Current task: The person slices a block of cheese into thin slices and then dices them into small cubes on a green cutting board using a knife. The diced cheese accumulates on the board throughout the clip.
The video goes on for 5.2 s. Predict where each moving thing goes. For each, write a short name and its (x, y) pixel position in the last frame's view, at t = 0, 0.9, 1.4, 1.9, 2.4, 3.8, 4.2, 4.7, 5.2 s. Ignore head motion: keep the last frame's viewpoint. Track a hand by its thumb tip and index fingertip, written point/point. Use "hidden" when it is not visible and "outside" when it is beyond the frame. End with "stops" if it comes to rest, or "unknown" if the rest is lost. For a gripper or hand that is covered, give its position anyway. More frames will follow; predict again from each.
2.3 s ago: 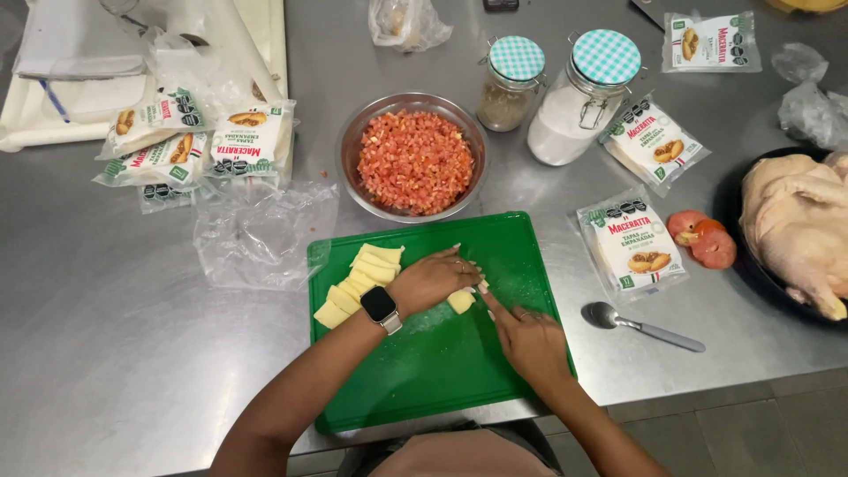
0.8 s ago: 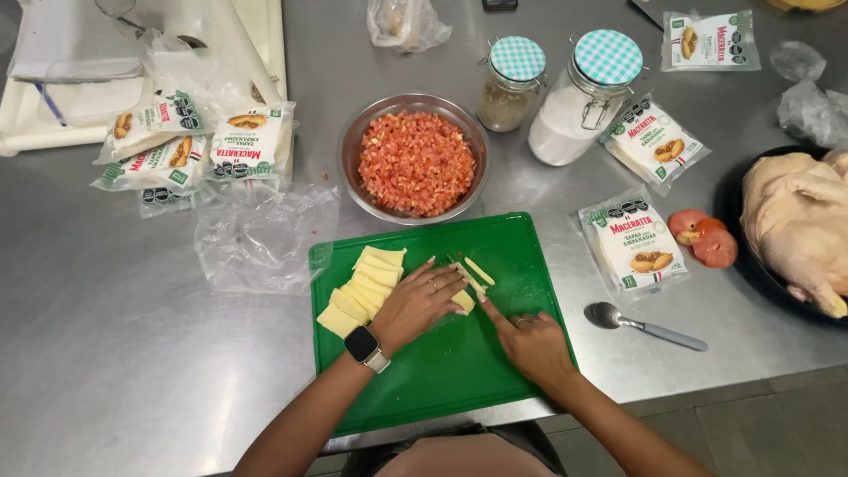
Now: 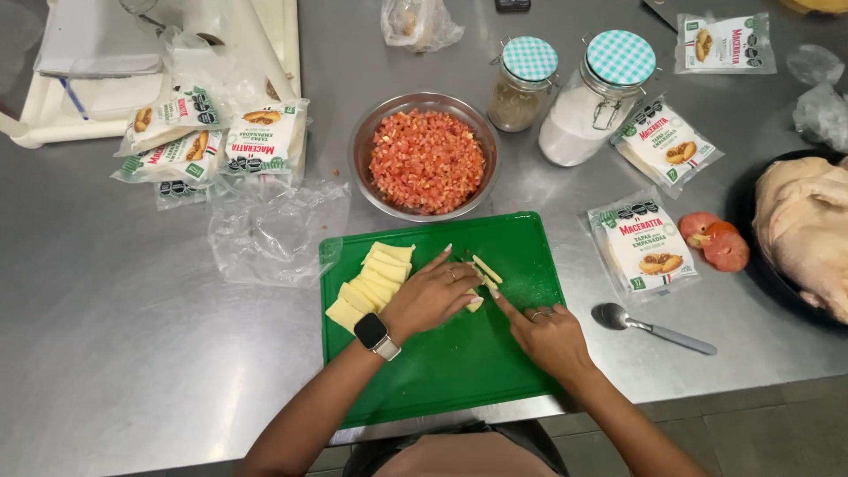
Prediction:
small knife with gray handle: (493, 293) (487, 305) (478, 307) (477, 302) (490, 297) (489, 301) (482, 302) (476, 310) (480, 303)
left hand: (479, 298)/(480, 281) (450, 310)/(461, 298) (443, 308)/(459, 297) (477, 308)/(465, 296) (470, 310)/(463, 291) (467, 294)/(480, 278) (443, 307)/(452, 304) (471, 315)/(454, 296) (465, 311)/(453, 290)
right hand: (517, 316)/(498, 300) (501, 326)/(493, 298) (495, 327)/(478, 305) (507, 322)/(485, 306) (512, 324)/(494, 306) (510, 325)/(495, 308) (502, 325)/(487, 310) (501, 334)/(480, 318) (499, 324)/(486, 305)

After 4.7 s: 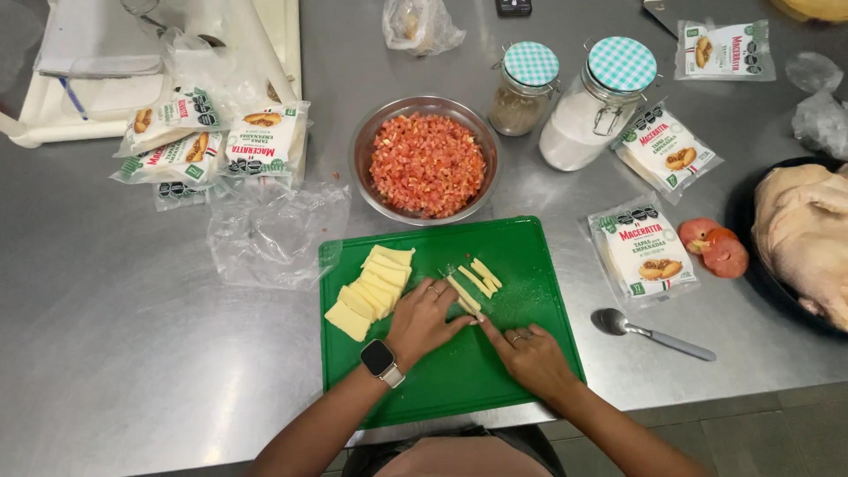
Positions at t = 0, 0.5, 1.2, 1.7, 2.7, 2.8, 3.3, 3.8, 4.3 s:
small knife with gray handle: (477, 315) (481, 308) (489, 311) (493, 302) (494, 296) (501, 287) (508, 291) (511, 286) (514, 280)
left hand: (473, 320)/(455, 301) (466, 316)/(454, 295) (454, 299)/(465, 266) (464, 311)/(462, 285) (470, 287)/(464, 287) (468, 284)/(461, 285) (453, 311)/(468, 263) (466, 309)/(469, 253) (481, 306)/(471, 263)
right hand: (502, 339)/(482, 323) (500, 330)/(488, 310) (511, 335)/(497, 315) (505, 325)/(498, 299) (509, 318)/(498, 292) (516, 311)/(510, 283) (523, 312)/(514, 294) (523, 297)/(509, 282) (529, 301)/(520, 280)

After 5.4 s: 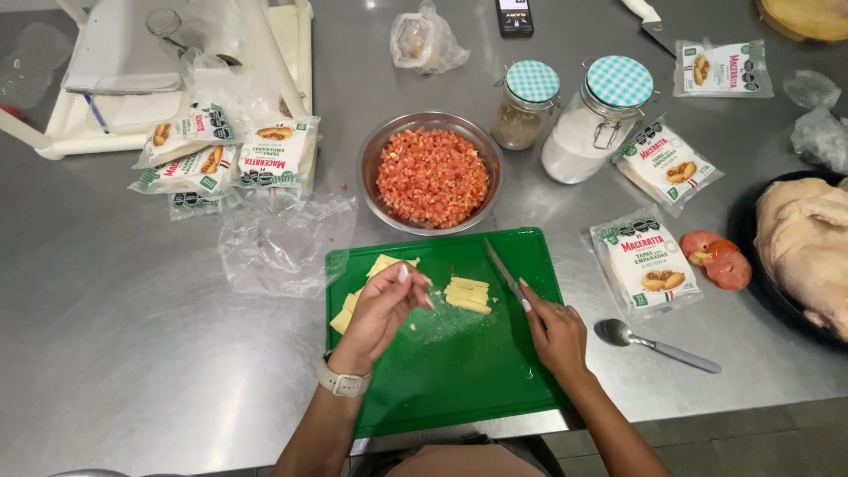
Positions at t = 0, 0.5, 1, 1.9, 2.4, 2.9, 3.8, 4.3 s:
small knife with gray handle: (517, 290) (513, 297) (503, 293) (504, 301) (492, 310) (491, 309) (483, 309) (498, 303)
left hand: (404, 272)/(423, 280) (482, 314)/(481, 271) (485, 304)/(473, 274) (480, 307)/(474, 277) (478, 305)/(469, 278) (477, 304)/(466, 284) stops
right hand: (530, 307)/(522, 286) (526, 321)/(522, 300) (520, 319)/(518, 293) (518, 327)/(515, 302) (498, 339)/(496, 316) (513, 335)/(498, 317) (498, 338)/(486, 317) (505, 332)/(499, 310)

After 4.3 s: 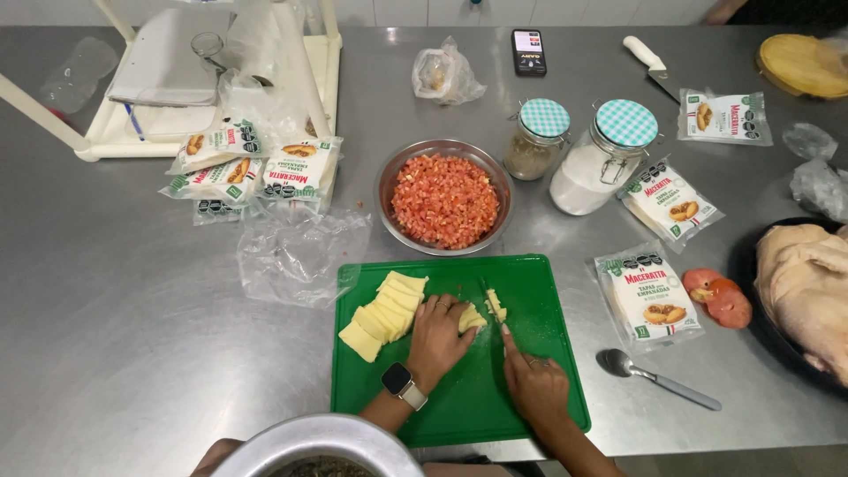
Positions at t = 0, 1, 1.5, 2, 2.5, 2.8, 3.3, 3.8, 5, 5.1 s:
left hand: (477, 326)/(468, 305) (483, 324)/(479, 310) (482, 326)/(483, 317) (483, 330)/(473, 318) (484, 311)/(474, 310) (481, 310)/(479, 299) (448, 318)/(476, 291) (478, 328)/(506, 311) (472, 333)/(459, 286) (471, 333)/(458, 287)

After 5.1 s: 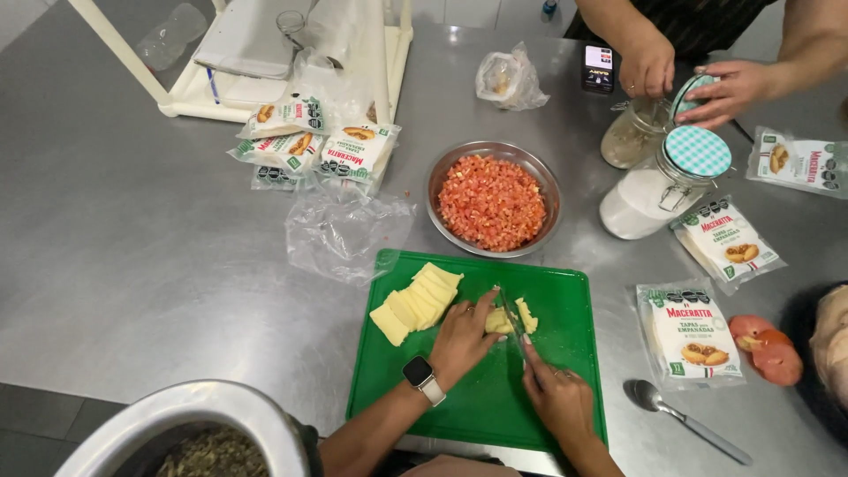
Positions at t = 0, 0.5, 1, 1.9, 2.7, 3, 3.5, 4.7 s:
yellow cheese portion: (504, 319) (503, 320) (504, 319) (533, 313) (505, 319) (503, 318) (502, 319) (537, 316)
left hand: (500, 336)/(496, 289) (500, 336)/(492, 307) (501, 331)/(492, 307) (517, 336)/(528, 311) (500, 334)/(490, 284) (501, 335)/(490, 285) (500, 334)/(487, 284) (508, 337)/(530, 316)

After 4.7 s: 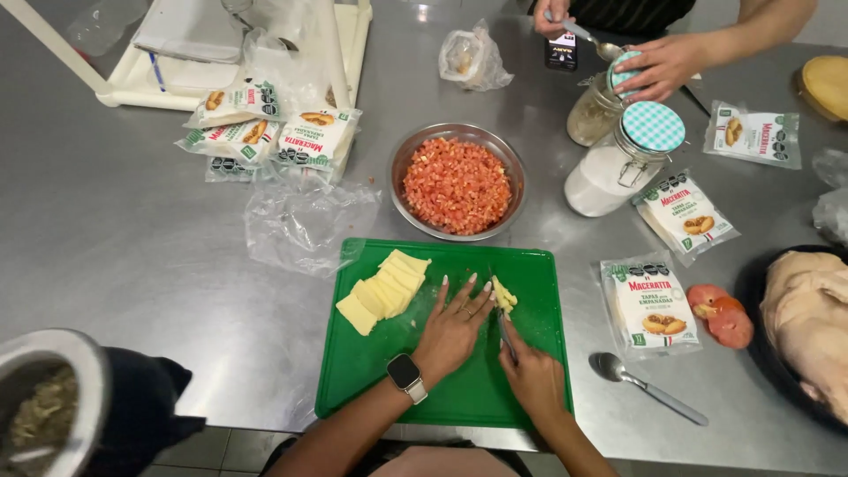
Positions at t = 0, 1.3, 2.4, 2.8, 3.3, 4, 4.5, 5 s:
small knife with gray handle: (502, 322) (510, 312) (484, 320) (493, 314) (481, 318) (486, 320) (508, 318) (547, 319)
yellow cheese portion: (502, 297) (480, 301) (482, 297) (484, 297) (485, 296) (488, 296) (500, 294) (490, 293)
left hand: (475, 319)/(495, 298) (470, 306)/(464, 291) (476, 317)/(455, 276) (474, 317)/(458, 276) (469, 322)/(456, 276) (473, 308)/(460, 267) (489, 321)/(499, 313) (449, 279)/(469, 268)
right hand: (505, 348)/(504, 318) (516, 350)/(521, 318) (505, 349)/(488, 324) (504, 345)/(500, 318) (500, 346)/(486, 324) (502, 354)/(492, 325) (527, 353)/(514, 322) (576, 350)/(566, 324)

